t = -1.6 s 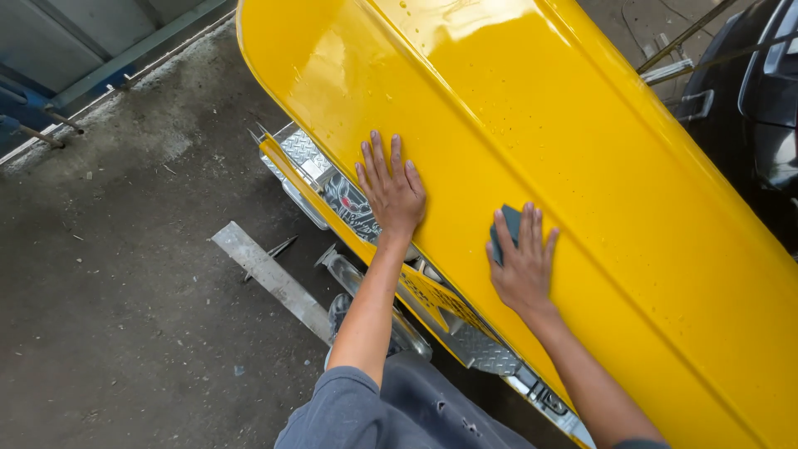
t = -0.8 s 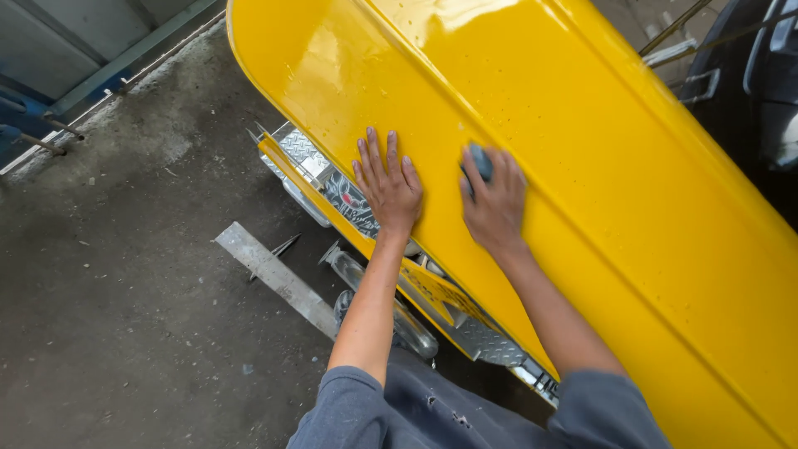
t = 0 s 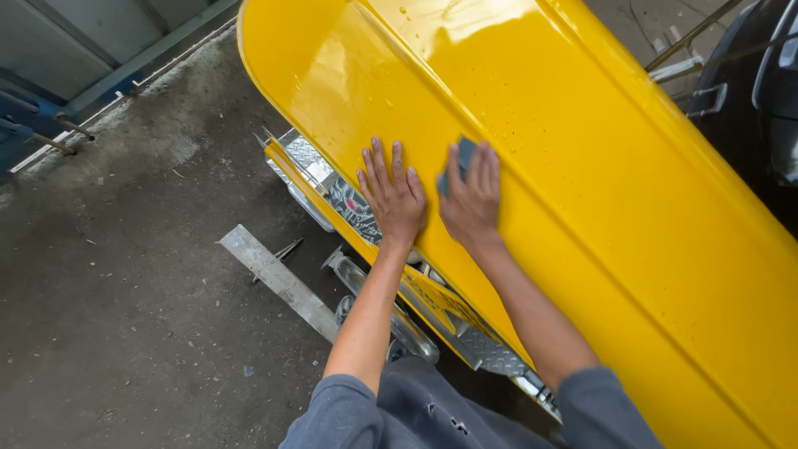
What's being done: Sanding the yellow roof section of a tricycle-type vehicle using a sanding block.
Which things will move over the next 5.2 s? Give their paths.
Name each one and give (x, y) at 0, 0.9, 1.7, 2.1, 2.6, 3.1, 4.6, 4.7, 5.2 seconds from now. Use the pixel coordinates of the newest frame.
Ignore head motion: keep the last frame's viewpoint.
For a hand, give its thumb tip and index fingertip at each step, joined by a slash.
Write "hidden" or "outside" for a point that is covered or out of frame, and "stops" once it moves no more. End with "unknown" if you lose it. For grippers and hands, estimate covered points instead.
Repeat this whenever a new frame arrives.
blue-gray sanding block: (460, 166) (504, 212) (466, 207) (426, 158) (431, 148) (434, 147) (467, 176) (491, 206) (512, 215)
right hand: (442, 176)/(454, 144) (488, 231)/(500, 188) (456, 226)/(470, 181) (424, 190)/(433, 140) (426, 174)/(443, 129) (427, 176)/(450, 131) (444, 192)/(483, 157) (475, 224)/(504, 190) (501, 239)/(536, 210)

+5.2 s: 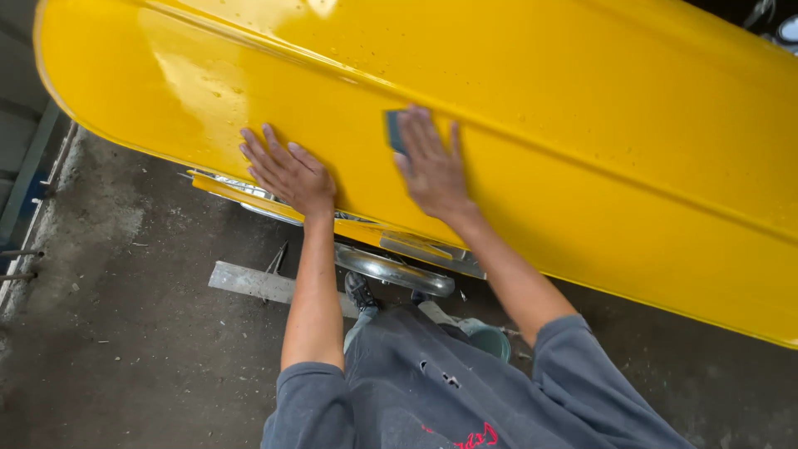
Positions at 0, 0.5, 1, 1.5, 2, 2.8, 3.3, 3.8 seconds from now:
blue-gray sanding block: (399, 132) (454, 165) (488, 199) (431, 167) (449, 165) (356, 122) (345, 133) (352, 150)
left hand: (295, 147)/(267, 127) (281, 149)/(252, 131) (288, 143)/(258, 121) (311, 128)/(328, 102) (312, 119)/(320, 86) (317, 122)/(332, 89) (313, 115)/(328, 90) (309, 115)/(323, 93)
right hand: (403, 160)/(418, 114) (440, 190)/(458, 150) (468, 218)/(498, 189) (408, 176)/(441, 154) (425, 172)/(459, 152) (329, 128)/(373, 114) (323, 134)/(369, 129) (329, 147)/(373, 145)

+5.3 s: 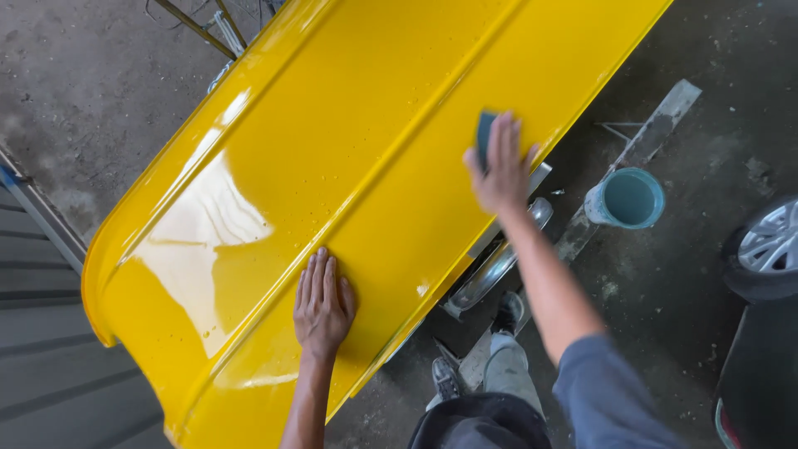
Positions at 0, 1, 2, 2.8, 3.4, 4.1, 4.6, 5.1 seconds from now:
blue-gray sanding block: (487, 138) (500, 101) (538, 33) (465, 27) outside (405, 148) (393, 187) (374, 222)
left hand: (340, 277)/(330, 256) (344, 277)/(334, 256) (341, 276)/(330, 254) (339, 268)/(324, 246) (335, 272)/(320, 250) (338, 274)/(325, 251) (341, 268)/(329, 243) (357, 285)/(331, 256)
right hand: (470, 153)/(501, 117) (485, 114)/(512, 76) (521, 44)/(550, 14) (447, 38)/(484, 4) (476, 3)/outside (396, 163)/(423, 122) (382, 208)/(405, 164) (364, 240)/(381, 198)

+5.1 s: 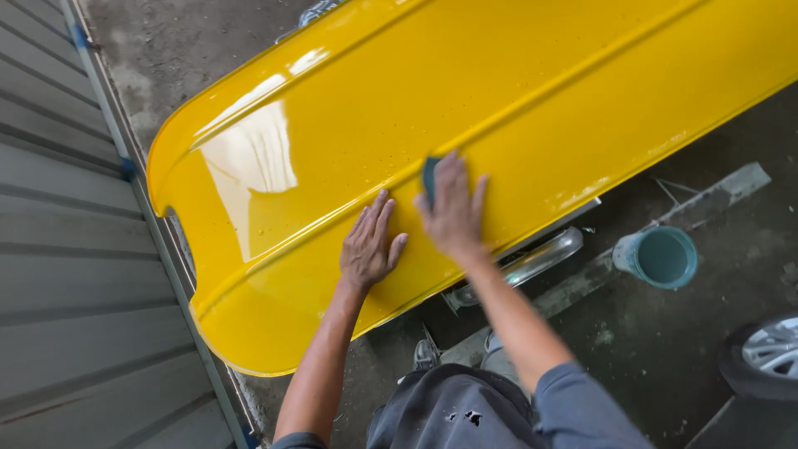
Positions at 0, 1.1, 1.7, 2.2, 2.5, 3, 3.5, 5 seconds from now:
blue-gray sanding block: (434, 181) (625, 111) (541, 138) (519, 241) (542, 271) (553, 277) (553, 280) (568, 185)
left hand: (406, 235)/(389, 200) (399, 229)/(381, 202) (399, 231)/(384, 207) (465, 215)/(484, 214) (505, 255)/(507, 243) (519, 269)/(522, 262) (525, 286)/(527, 277) (570, 186)/(561, 186)
right hand: (419, 195)/(447, 160) (623, 118)/(654, 83) (503, 153)/(523, 115) (550, 219)/(538, 218) (558, 252)/(544, 255) (562, 260)/(554, 261) (563, 286)/(554, 273) (571, 190)/(570, 173)

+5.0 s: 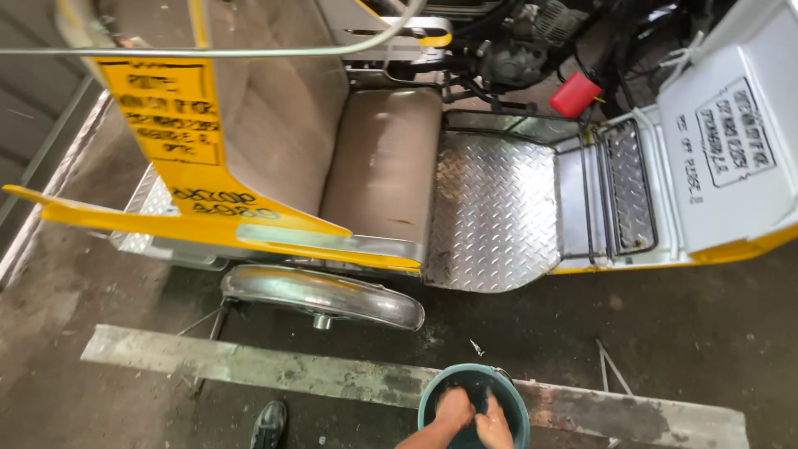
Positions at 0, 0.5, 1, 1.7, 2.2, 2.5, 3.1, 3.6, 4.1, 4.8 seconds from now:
blue-gray sanding block: (475, 402) hidden hidden (253, 139) (193, 83) (437, 49) (423, 74) (263, 110) (189, 103) (476, 43)
left hand: (471, 405)/(463, 397) outside (237, 133)/(245, 118) outside (3, 115)/outside outside outside outside outside outside

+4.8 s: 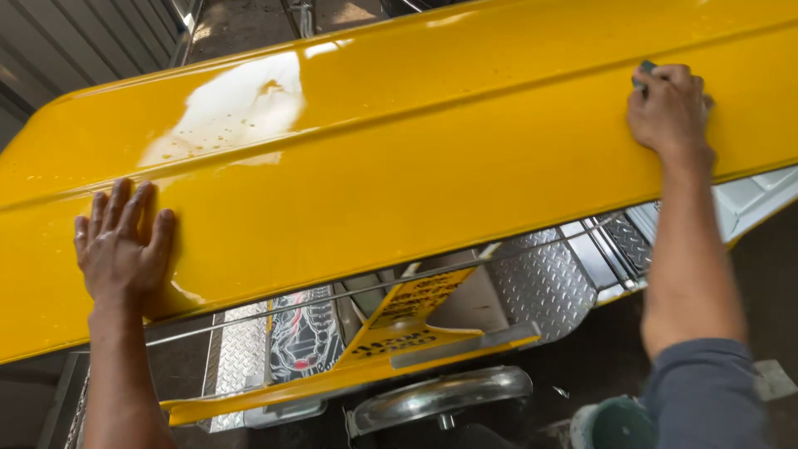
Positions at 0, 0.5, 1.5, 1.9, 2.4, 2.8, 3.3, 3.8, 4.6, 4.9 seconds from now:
blue-gray sanding block: (648, 80) (578, 66) (369, 138) (594, 87) (656, 93) (532, 160) (455, 198) (492, 208) (407, 241) (294, 275)
left hand: (169, 212)/(149, 182) (380, 182)/(356, 144) (290, 192)/(256, 167) (292, 194)/(257, 171) (295, 187)/(270, 162) (294, 198)/(267, 174) (310, 190)/(277, 165) (311, 200)/(276, 175) (255, 219)/(231, 187) (105, 239)/(83, 208)
right hand: (602, 94)/(597, 82) (562, 96)/(552, 83) (399, 161)/(391, 139) (568, 111)/(571, 99) (643, 123)/(633, 102) (557, 198)/(540, 171) (479, 237)/(460, 211) (505, 251)/(490, 225) (420, 276)/(406, 254) (306, 312)/(300, 287)

